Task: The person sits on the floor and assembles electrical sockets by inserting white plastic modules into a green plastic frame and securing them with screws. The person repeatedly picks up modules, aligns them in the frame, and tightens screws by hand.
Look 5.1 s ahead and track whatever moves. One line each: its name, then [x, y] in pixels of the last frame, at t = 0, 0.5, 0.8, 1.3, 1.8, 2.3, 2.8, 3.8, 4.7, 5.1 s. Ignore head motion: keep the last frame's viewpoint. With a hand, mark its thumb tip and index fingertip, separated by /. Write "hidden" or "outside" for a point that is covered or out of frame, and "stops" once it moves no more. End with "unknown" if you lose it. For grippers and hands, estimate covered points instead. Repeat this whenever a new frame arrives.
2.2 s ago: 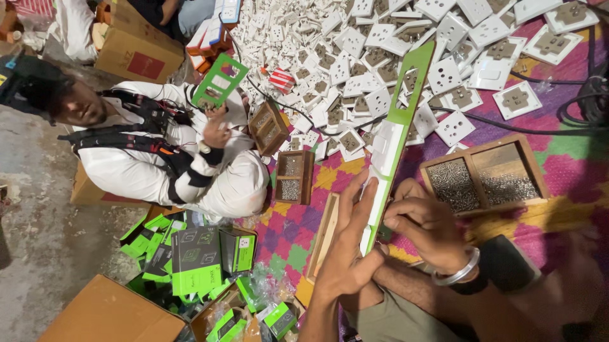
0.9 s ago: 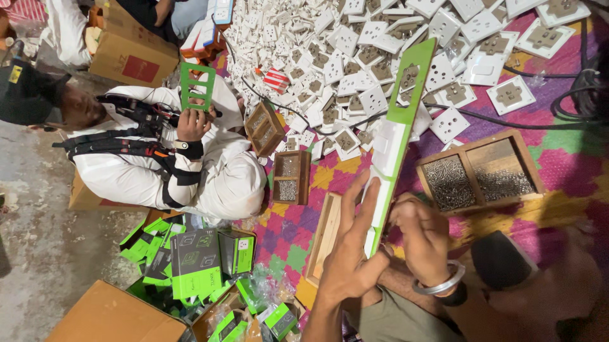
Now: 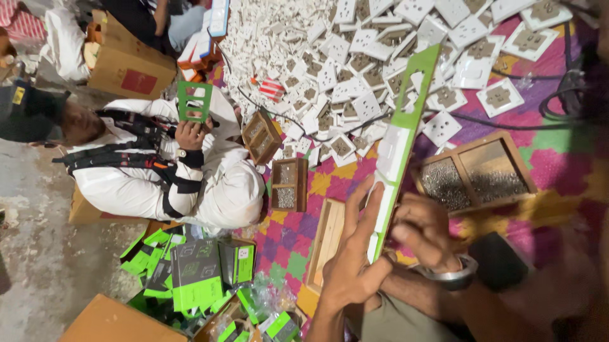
green plastic socket frame: [400, 150] [406, 146] [414, 170] [388, 193] [390, 192] [399, 197] [406, 197] [403, 194] stops
left hand: [385, 258]/[381, 185] [394, 257]/[387, 186] [397, 249]/[396, 199] [408, 218]/[361, 183] [411, 215]/[368, 175] [418, 220]/[381, 176] [420, 220]/[387, 174] [428, 217]/[390, 177] [422, 215]/[387, 174] [417, 217]/[388, 174]
right hand: [398, 235]/[395, 230] [406, 203]/[414, 216] [450, 163]/[441, 174] [452, 201]/[454, 201] [464, 197]/[468, 194] [449, 190]/[456, 185] [443, 188]/[444, 184] [446, 178]/[460, 167] [439, 199]/[440, 197] [428, 203]/[428, 199]

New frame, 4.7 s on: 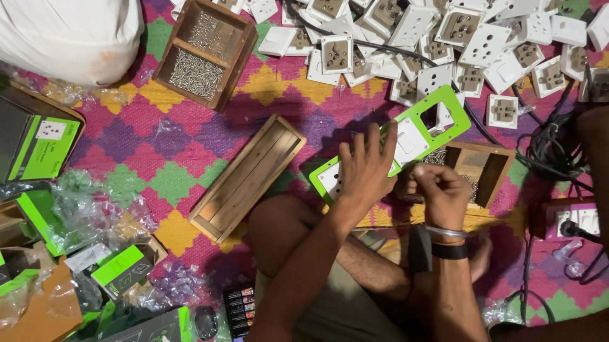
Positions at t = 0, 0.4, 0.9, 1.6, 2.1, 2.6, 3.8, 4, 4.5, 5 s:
green plastic socket frame: [390, 148] [392, 150] [402, 143] [421, 166] [407, 157] [420, 177] [423, 185] [426, 189] [428, 189] [416, 181]
left hand: [390, 178]/[391, 123] [385, 178]/[394, 124] [400, 181]/[391, 121] [419, 193]/[446, 146] [399, 179]/[412, 121] [415, 195]/[435, 140] [421, 206]/[442, 149] [421, 211]/[446, 156] [422, 212]/[451, 153] [424, 196]/[439, 139]
right hand: [419, 172]/[418, 169] [407, 171]/[407, 166] [414, 160]/[421, 169] [492, 159]/[476, 164] [463, 192]/[465, 183] [458, 161]/[454, 156] [455, 165]/[462, 163] [474, 148]/[472, 153] [464, 165]/[481, 159] [469, 194]/[479, 186]

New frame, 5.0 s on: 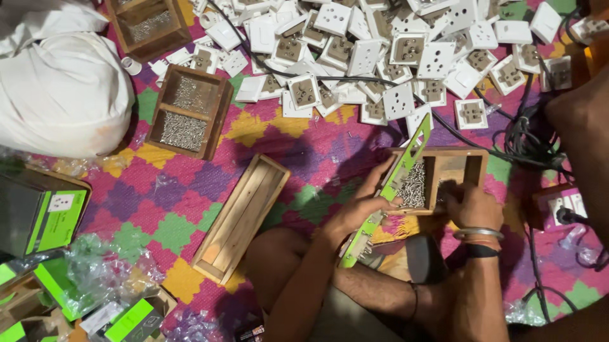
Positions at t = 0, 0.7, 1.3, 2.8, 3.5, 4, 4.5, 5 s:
green plastic socket frame: [386, 192] [389, 186] [392, 186] [391, 183] [394, 186] [391, 176] [327, 155] [333, 161]
white socket module: [418, 121] [418, 121] [418, 121] [418, 121] [418, 121] [418, 121] [418, 121] [443, 113]
left hand: [396, 204]/[399, 151] [397, 192]/[382, 179] [402, 197]/[386, 180] [391, 185]/[385, 177] [395, 190]/[388, 181] [387, 211]/[388, 175] [343, 167]/[311, 127] [346, 180]/[326, 128]
right hand: [447, 195]/[455, 187] [405, 185]/[406, 183] [403, 185]/[404, 179] [404, 177]/[403, 173] [406, 176]/[419, 173] [459, 162]/[445, 177] [435, 116]/[446, 111] [445, 120]/[460, 97]

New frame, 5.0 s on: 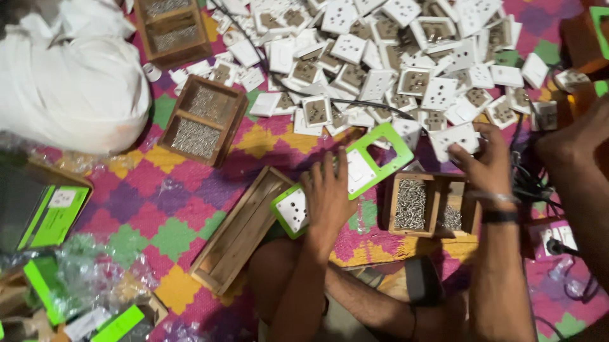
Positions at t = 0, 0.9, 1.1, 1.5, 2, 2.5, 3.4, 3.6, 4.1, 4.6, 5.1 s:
green plastic socket frame: [343, 179] [352, 182] [346, 179] [352, 185] [354, 189] [357, 188] [353, 188] [355, 190] [356, 193] [367, 193] [376, 192]
white socket module: [453, 142] [398, 162] [389, 155] [397, 165] [400, 170] [399, 173] [395, 167] [398, 170] [400, 172] [409, 169] [414, 167]
left hand: [353, 199]/[339, 147] [359, 201]/[354, 154] [356, 193]/[346, 149] [360, 204]/[355, 156] [361, 208]/[360, 159] [368, 205]/[358, 160] [362, 208]/[355, 159] [363, 210]/[359, 161] [368, 216]/[362, 162] [378, 206]/[363, 162] [390, 209]/[430, 177]
right hand: [451, 149]/[466, 129] [425, 163]/[432, 154] [404, 212]/[410, 200] [412, 206]/[416, 205] [431, 187]/[427, 184] [424, 179]/[431, 175] [409, 204]/[412, 195] [410, 198]/[411, 191] [406, 195]/[404, 190] [423, 187]/[425, 182] [449, 174]/[436, 178]

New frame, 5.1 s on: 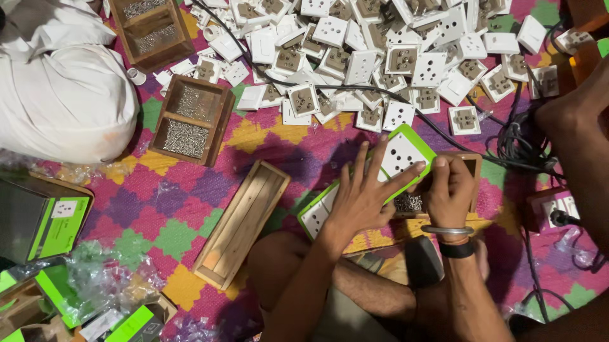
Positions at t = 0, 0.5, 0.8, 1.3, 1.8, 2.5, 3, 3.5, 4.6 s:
green plastic socket frame: [367, 184] [339, 191] [354, 211] [357, 210] [363, 215] [369, 222] [370, 225] [370, 229] [358, 222]
white socket module: [401, 157] [344, 136] [364, 154] [371, 155] [384, 165] [398, 178] [396, 182] [403, 184] [383, 172]
left hand: [385, 200]/[420, 165] [348, 186]/[332, 128] [351, 188]/[376, 171] [353, 190]/[385, 171] [360, 198]/[394, 179] [383, 215]/[393, 162] [384, 214]/[391, 161] [385, 225]/[400, 164] [370, 205]/[375, 155]
right hand: [441, 160]/[429, 166] [398, 195]/[401, 186] [403, 202]/[403, 199] [439, 201]/[446, 194] [440, 182]/[441, 179] [410, 167]/[409, 164] [411, 168]/[415, 164] [417, 163]/[423, 155] [407, 191]/[406, 187]

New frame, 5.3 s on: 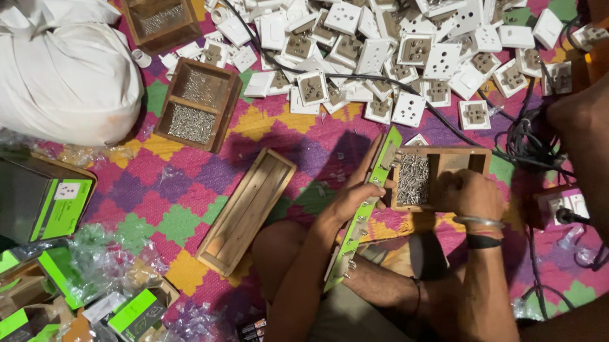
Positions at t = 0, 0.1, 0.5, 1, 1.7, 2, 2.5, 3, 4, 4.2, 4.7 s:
left hand: [380, 191]/[380, 138] [381, 191]/[382, 138] [384, 195]/[387, 142] [386, 201]/[390, 142] [387, 201]/[390, 141] [383, 198]/[388, 140] [386, 202]/[390, 145] [379, 200]/[381, 143] [381, 202]/[385, 147] stops
right hand: [445, 182]/[451, 178] [447, 194]/[458, 190] [442, 176]/[442, 175] [396, 178]/[396, 169] [394, 177]/[395, 170] [393, 178]/[394, 171] [394, 172]/[401, 166] [389, 178]/[391, 166] [396, 179]/[397, 169] [394, 173]/[392, 160] [391, 182]/[391, 173]

